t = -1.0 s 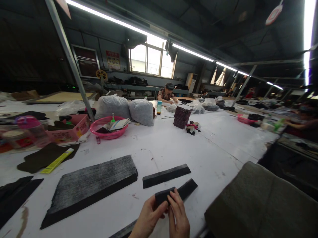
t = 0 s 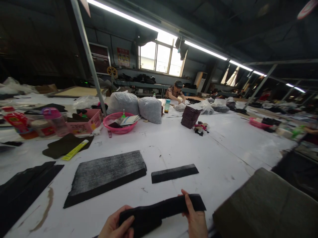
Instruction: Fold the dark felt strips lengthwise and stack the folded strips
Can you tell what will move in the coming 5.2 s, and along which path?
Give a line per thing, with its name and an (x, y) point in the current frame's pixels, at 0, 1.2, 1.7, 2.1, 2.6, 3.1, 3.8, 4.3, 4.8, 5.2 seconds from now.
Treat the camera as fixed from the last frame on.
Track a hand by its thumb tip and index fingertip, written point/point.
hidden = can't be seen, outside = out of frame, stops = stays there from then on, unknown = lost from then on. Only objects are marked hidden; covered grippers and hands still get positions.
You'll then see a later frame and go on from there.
plain black felt strip: (163, 209) outside outside outside outside outside outside outside outside outside
left hand: (131, 214)/(131, 218) outside outside outside outside outside outside outside outside outside
right hand: (185, 194)/(183, 192) (150, 218)/(156, 224) (151, 218)/(157, 225) (151, 218)/(157, 225) (151, 219)/(158, 224) (150, 219)/(157, 224) (151, 219)/(157, 224) (151, 218)/(156, 225) (151, 219)/(156, 225) (149, 219)/(157, 223)

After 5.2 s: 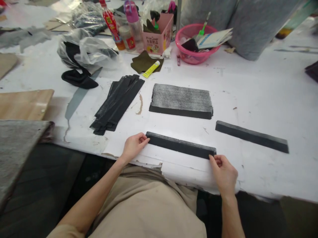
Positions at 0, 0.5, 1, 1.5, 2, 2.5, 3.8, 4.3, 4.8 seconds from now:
right hand: (211, 155)/(214, 160) (211, 155)/(214, 160) (212, 155)/(214, 160) (212, 154)/(213, 161) (213, 156)/(214, 162) (213, 157)/(215, 160) (162, 148)/(161, 143) unknown

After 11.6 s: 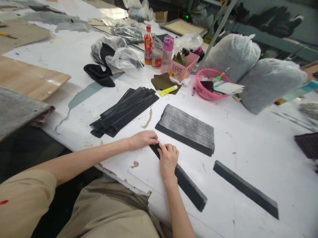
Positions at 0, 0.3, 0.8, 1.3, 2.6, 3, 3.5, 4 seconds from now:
plain black felt strip: (175, 173) (176, 174) (173, 168) (173, 170) (171, 167) (171, 167) (168, 161) (167, 160)
dark felt strip with grey edge: (178, 170) (179, 170) (176, 165) (176, 167) (174, 164) (174, 165) (171, 159) (169, 157)
right hand: (159, 149)/(159, 144) (159, 149)/(159, 145) (158, 143)/(158, 140) (160, 146)/(160, 144) (162, 147)/(162, 146) (164, 150)/(164, 149) (164, 147)/(163, 147) (165, 149)/(164, 149)

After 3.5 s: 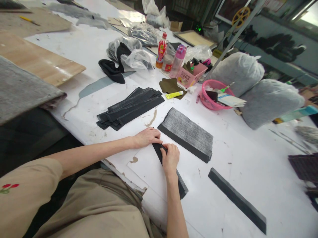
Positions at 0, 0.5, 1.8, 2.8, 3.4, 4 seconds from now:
plain black felt strip: (166, 161) (165, 160) (162, 156) (160, 154) (160, 153) (159, 152)
dark felt strip with grey edge: (169, 159) (168, 158) (165, 154) (163, 152) stops
left hand: (158, 142)/(162, 143) (160, 146)/(162, 146) (160, 148)/(163, 148) (160, 149)/(163, 150) (161, 151)/(164, 152) (163, 154)/(165, 154)
right hand: (163, 148)/(163, 147) (164, 150)/(164, 150) (165, 152)/(164, 152) (166, 154)/(165, 153) (167, 156)/(166, 155) (166, 156)/(166, 156)

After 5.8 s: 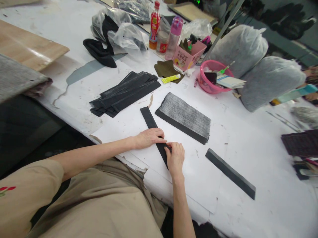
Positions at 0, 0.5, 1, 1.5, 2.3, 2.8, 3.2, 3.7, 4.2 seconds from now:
left hand: (162, 142)/(165, 143) (163, 144)/(167, 145) (163, 147)/(167, 148) (165, 145)/(166, 145) (166, 150)/(168, 150) (166, 152)/(168, 152) (166, 153)/(168, 154) (167, 157)/(169, 157) (167, 159)/(169, 159)
right hand: (168, 146)/(167, 146) (169, 150)/(168, 149) (169, 152)/(168, 152) (168, 148)/(167, 148) (170, 153)/(169, 152) (171, 155)/(169, 155) (172, 158)/(170, 158) (172, 159)/(171, 160) (172, 161)/(171, 161)

